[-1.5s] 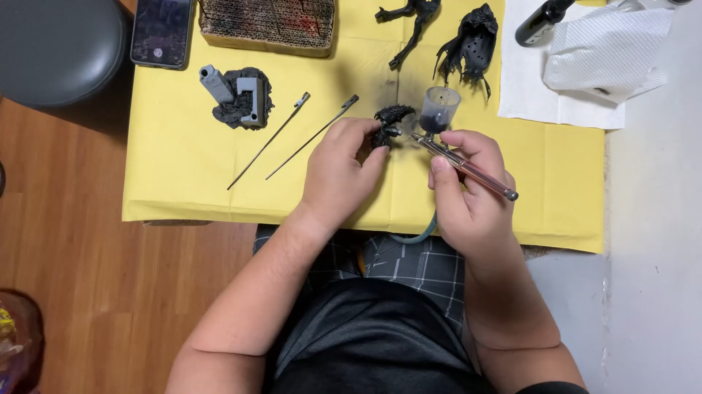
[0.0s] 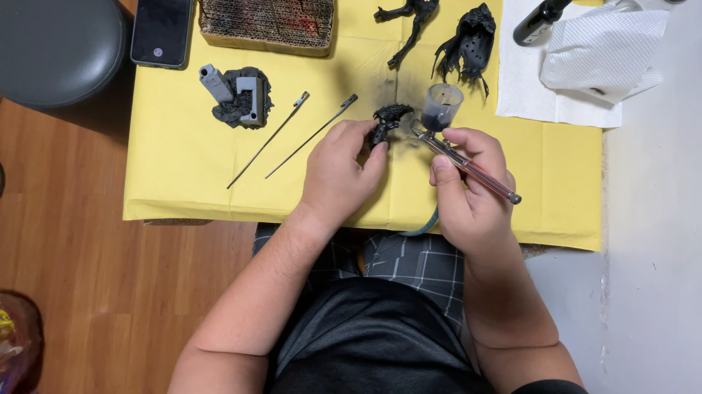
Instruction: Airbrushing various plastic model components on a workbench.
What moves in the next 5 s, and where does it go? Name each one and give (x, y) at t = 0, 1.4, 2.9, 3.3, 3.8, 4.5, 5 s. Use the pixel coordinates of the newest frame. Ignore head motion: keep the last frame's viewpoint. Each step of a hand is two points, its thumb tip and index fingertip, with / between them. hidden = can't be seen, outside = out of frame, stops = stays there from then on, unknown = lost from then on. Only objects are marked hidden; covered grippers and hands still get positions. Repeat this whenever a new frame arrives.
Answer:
airbrush with paint cup and red handle: (461, 162) (452, 159) (454, 157) (449, 158) (439, 164) (459, 169) (445, 168)
left hand: (381, 144)/(374, 125) (369, 137)/(371, 132) (364, 127)/(375, 134) (365, 127)/(374, 134) (365, 127)/(374, 132) (366, 141)/(376, 113) (367, 143)/(374, 118)
right hand: (447, 154)/(451, 133) (438, 155)/(440, 135) (438, 149)/(442, 133) (434, 150)/(439, 138) (426, 156)/(429, 144) (443, 161)/(444, 143) (429, 160)/(432, 147)

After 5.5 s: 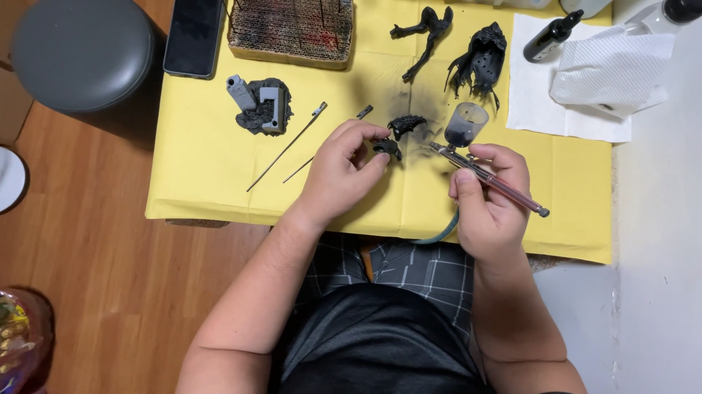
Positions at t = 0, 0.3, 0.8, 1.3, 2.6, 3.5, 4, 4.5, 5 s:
airbrush with paint cup and red handle: (480, 174) (475, 175) (482, 178) (467, 184) (462, 183) (460, 183) (490, 180) (455, 187) (512, 177)
small black ridged model part: (387, 148) (391, 153) (405, 154) (408, 154) (407, 156) (407, 152) (403, 153) (399, 152) (372, 103)
left hand: (384, 157)/(386, 136) (395, 160)/(393, 139) (406, 168)/(410, 142) (410, 168)/(414, 141) (408, 169)/(411, 145) (411, 168)/(412, 145) (409, 166)/(402, 143) (407, 165)/(398, 143) (370, 116)/(368, 87)
right hand: (467, 168)/(472, 148) (461, 170)/(466, 152) (469, 173)/(474, 155) (454, 179)/(453, 161) (451, 177)/(453, 166) (447, 176)/(451, 164) (478, 176)/(482, 157) (442, 180)/(446, 166) (502, 171)/(514, 157)

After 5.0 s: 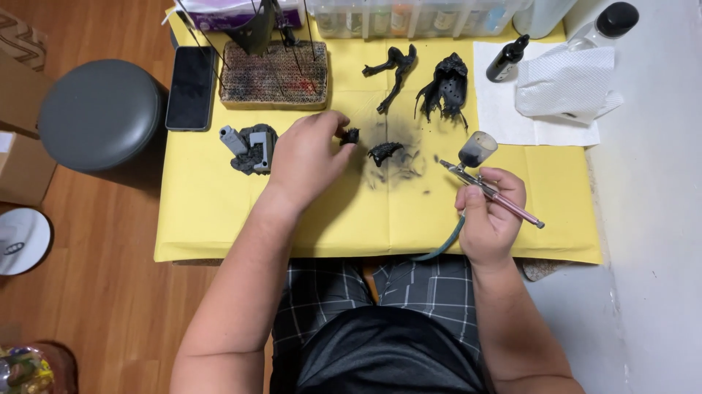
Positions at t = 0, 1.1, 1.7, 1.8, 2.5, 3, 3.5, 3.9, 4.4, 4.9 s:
small black ridged model part: (349, 136) (346, 111) stops
curved black spiky model part: (384, 151) (388, 150) (326, 130) (327, 133) hidden hidden hidden hidden hidden hidden
black model legs piece: (398, 71) (398, 71) (398, 71) (398, 71) (398, 71) (405, 63) (401, 69) (406, 121) stops
left hand: (349, 147)/(344, 123) (384, 159)/(374, 144) (327, 141)/(315, 134) (326, 145)/(314, 137) (356, 158)/(351, 159) (382, 61)/(394, 60) (384, 56)/(383, 61) (387, 111)/(394, 98) (382, 125)/(382, 115) (382, 121)/(379, 114)
right hand: (474, 185)/(482, 171) (472, 189)/(480, 176) (472, 191)/(482, 176) (472, 191)/(482, 176) (467, 193)/(477, 178) (468, 196)/(478, 181) (474, 195)/(484, 181) (482, 192)/(498, 176) (479, 190)/(493, 176) (481, 190)/(492, 175)

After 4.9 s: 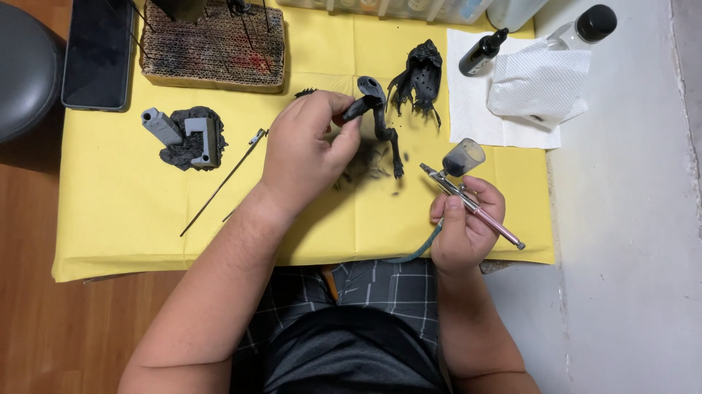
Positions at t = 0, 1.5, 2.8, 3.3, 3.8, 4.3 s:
airbrush with paint cup and red handle: (468, 202) (449, 210) (464, 243) (418, 218) (405, 204) (452, 226)
black model legs piece: (378, 115) (371, 113) (358, 115) (368, 116) stops
left hand: (353, 117)/(350, 109) (344, 115)/(342, 105) (342, 111)/(337, 85) (348, 122)/(343, 118) stops
right hand: (454, 195)/(467, 180) (435, 202)/(442, 193) (452, 239)/(466, 225) (411, 208)/(416, 191) (393, 193)/(397, 183) (436, 213)/(452, 200)

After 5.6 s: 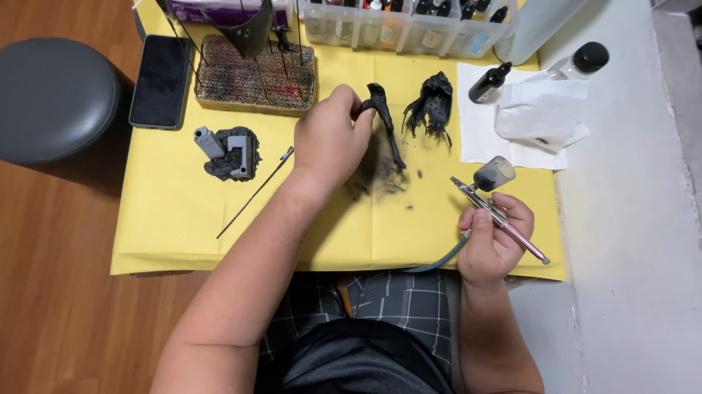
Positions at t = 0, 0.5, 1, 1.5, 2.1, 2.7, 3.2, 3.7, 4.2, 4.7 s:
black model legs piece: (383, 115) (382, 94) (375, 98) stops
black cape-like model part on a stick: (250, 33) (250, 33) (250, 33) (250, 33) (262, 22) outside outside outside outside outside
left hand: (371, 115)/(357, 116) (364, 79)/(355, 83) (357, 137)/(340, 157) (225, 114)/(231, 97) (251, 78)/(254, 86) (209, 47)/(207, 67) (210, 54)/(210, 70) (222, 68)/(214, 89) (268, 68)/(274, 63) (276, 71)/(277, 73)
right hand: (485, 207)/(497, 195) (483, 208)/(496, 196) (478, 207)/(491, 196) (474, 210)/(485, 202) stops

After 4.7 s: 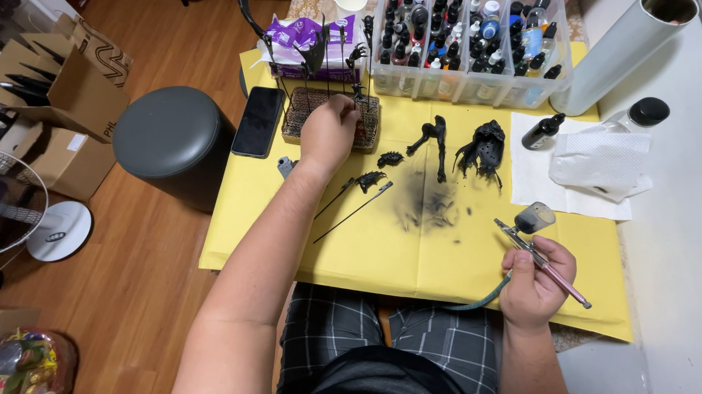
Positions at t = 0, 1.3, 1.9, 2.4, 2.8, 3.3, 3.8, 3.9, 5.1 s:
airbrush with paint cup and red handle: (539, 259) (503, 249) (487, 247) (491, 255) (491, 257) (496, 248) (482, 262) (480, 264) (490, 252)
black clawed model arm: (358, 54) (442, 214) (472, 245) (473, 247) (474, 249) (482, 238) (462, 243) (461, 243) (467, 238)
thin metal stick with alligator clip: (353, 85) (421, 258) (437, 276) (450, 259) (452, 260) (391, 222) (369, 235) stops
left hand: (352, 113)/(353, 115) (413, 288)/(414, 293) (418, 300)/(415, 304) (445, 263)/(450, 262) (444, 265)/(443, 273) (376, 223)/(381, 218) (452, 252)/(455, 246) (452, 250)/(455, 246) (452, 231)/(457, 216)
right hand: (526, 252)/(538, 243) (482, 246)/(479, 230) (462, 253)/(466, 231) (464, 251)/(469, 236) (466, 255)/(472, 239) (474, 245)/(479, 228) (449, 247)/(466, 236) (450, 247)/(465, 237) (470, 240)/(463, 243)

